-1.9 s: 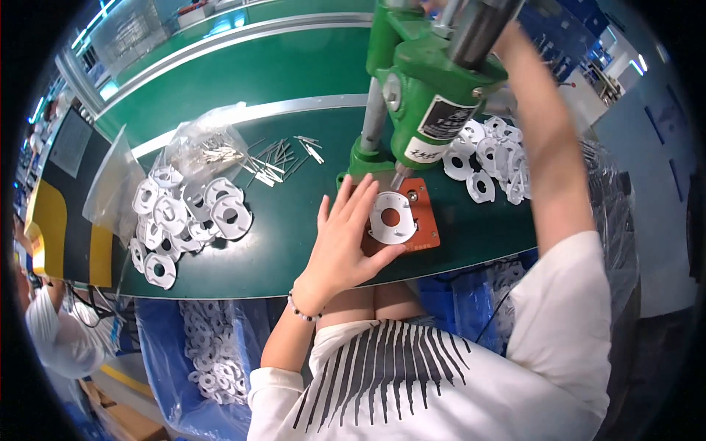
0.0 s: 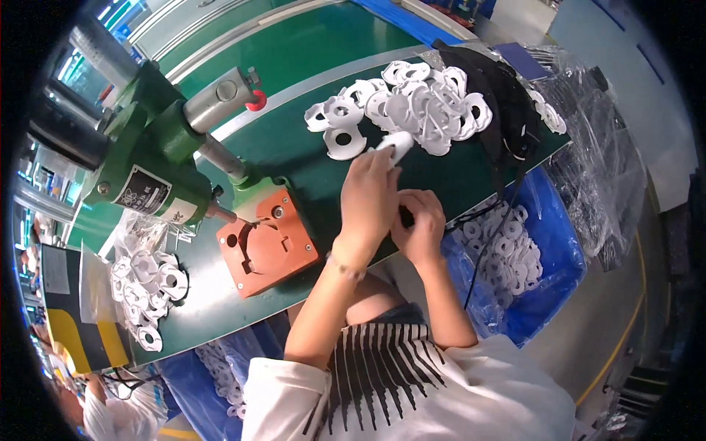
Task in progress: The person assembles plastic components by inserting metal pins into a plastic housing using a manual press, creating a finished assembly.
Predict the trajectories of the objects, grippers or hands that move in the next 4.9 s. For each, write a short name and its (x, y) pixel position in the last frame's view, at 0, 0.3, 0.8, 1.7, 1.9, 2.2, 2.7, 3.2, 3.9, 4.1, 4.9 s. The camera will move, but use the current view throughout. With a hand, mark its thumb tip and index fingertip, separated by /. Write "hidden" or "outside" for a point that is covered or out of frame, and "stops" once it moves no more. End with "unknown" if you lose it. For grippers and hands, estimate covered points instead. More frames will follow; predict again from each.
white plastic ring housing: (394, 147) (273, 279) (251, 223) (273, 240) (259, 238) (241, 243) (271, 237) (280, 236) (274, 237) stops
thin metal pin: hidden hidden hidden hidden hidden hidden hidden hidden hidden (214, 199) (228, 237)
left hand: (394, 177)/(389, 151) (262, 260)/(267, 248) (237, 230)/(227, 205) (267, 265)/(260, 242) (279, 257)/(264, 237) (270, 270)/(238, 247) (274, 261)/(262, 230) (310, 282)/(274, 221) (210, 209)/(201, 203) (217, 206)/(211, 205) (216, 229)/(212, 215)
right hand: (393, 205)/(396, 202) (403, 197)/(403, 195) (401, 198)/(403, 196) (404, 197)/(404, 195) (403, 198)/(404, 196) (402, 198)/(404, 194) (402, 198)/(403, 195) (403, 196)/(404, 195) (403, 193)/(404, 193) (403, 195)/(406, 193) (400, 198)/(399, 196)

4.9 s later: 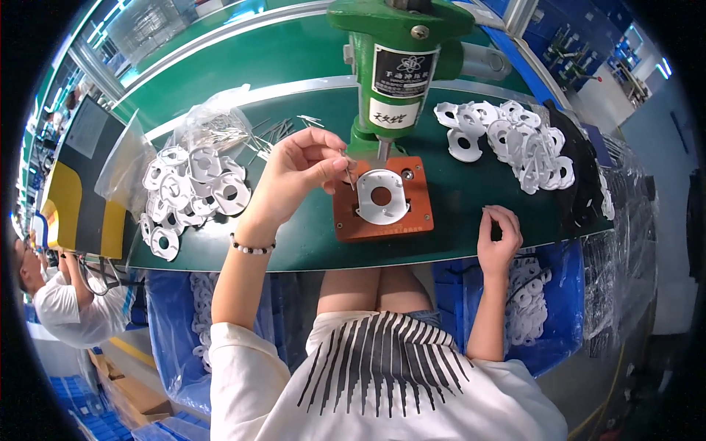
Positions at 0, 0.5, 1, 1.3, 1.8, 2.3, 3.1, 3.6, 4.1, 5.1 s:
white plastic ring housing: (381, 196) (381, 196) (381, 197) (381, 198) (381, 195) (384, 197) (377, 201) (389, 192) (378, 197) (153, 146)
thin metal pin: (350, 174) (376, 171) (378, 173) (378, 174) (379, 171) hidden hidden hidden hidden hidden
metal press lever with red knob: (494, 63) (494, 63) (494, 63) (494, 63) (494, 63) (494, 63) (542, 4) (541, 179) (485, 26) (491, 62)
left hand: (343, 161)/(342, 146) (369, 163)/(368, 152) (372, 163)/(372, 156) (372, 163)/(372, 155) (375, 164)/(377, 156) (384, 173)/(385, 150) (395, 194)/(396, 163) (370, 189)/(373, 165) (393, 188)/(388, 166) (161, 130)/(158, 117)
right hand: (487, 214)/(488, 211) (424, 231)/(425, 216) (394, 244)/(395, 228) (395, 245)/(396, 228) (397, 243)/(396, 227) (510, 53)/(510, 35) unknown

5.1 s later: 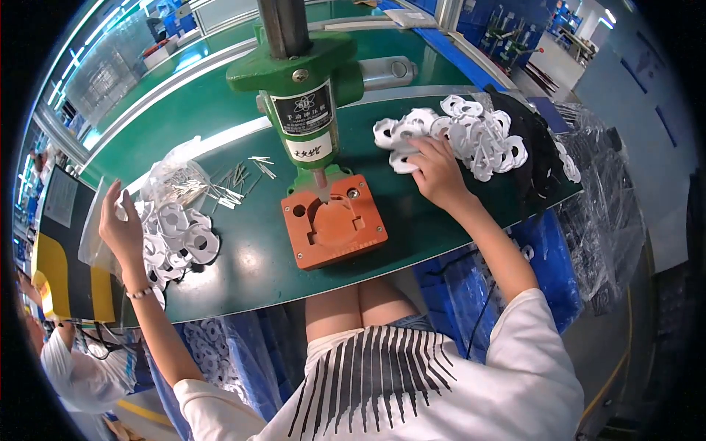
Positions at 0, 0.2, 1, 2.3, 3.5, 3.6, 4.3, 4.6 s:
white plastic ring housing: (406, 149) (388, 165) (324, 209) (330, 219) stops
white plastic ring housing: hidden (394, 170) (401, 198) stops
thin metal pin: hidden hidden hidden hidden (262, 176) (270, 165) (328, 195) (329, 195)
left hand: (126, 193)/(121, 181) (209, 211)/(207, 188) (314, 204)/(313, 187) (332, 227)/(322, 201) (256, 172)/(258, 163) (268, 175)/(270, 161) (320, 194)/(314, 187) (321, 193)/(313, 189)
right hand: (415, 168)/(412, 159) (409, 177)/(405, 172) (354, 224)/(346, 191) (359, 219)/(338, 199) (380, 234)/(375, 224) (360, 251)/(352, 232) unknown

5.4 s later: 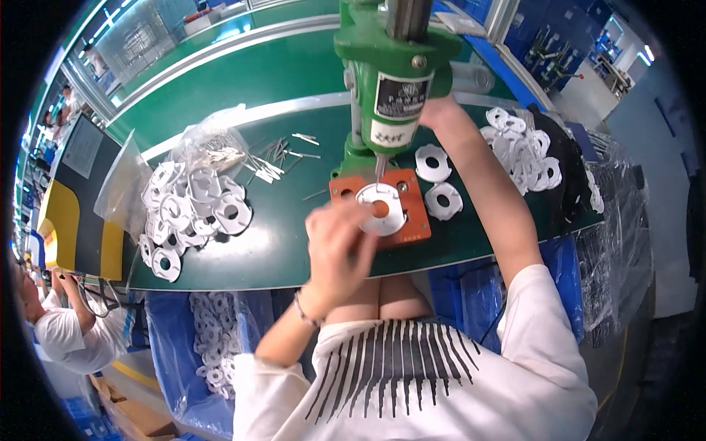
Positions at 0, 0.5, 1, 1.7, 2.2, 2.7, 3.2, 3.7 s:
white plastic ring housing: (379, 209) (374, 211) (382, 210) (381, 211) (150, 145) hidden hidden hidden
white plastic ring housing: (443, 201) (443, 201) (443, 201) (443, 201) (440, 205) (444, 201) (444, 219) (374, 202)
metal press lever with red knob: (474, 79) (565, 123) (560, 18) hidden hidden (451, 74) stops
left hand: (377, 234)/(371, 209) (386, 249)/(385, 232) (387, 251)/(389, 233) (388, 211)/(374, 185) (148, 134)/(136, 135) (136, 124)/(131, 121) (391, 254)/(385, 216) (338, 208)/(352, 171)
right hand: (416, 51)/(396, 50) (635, 153)/(642, 133) unknown

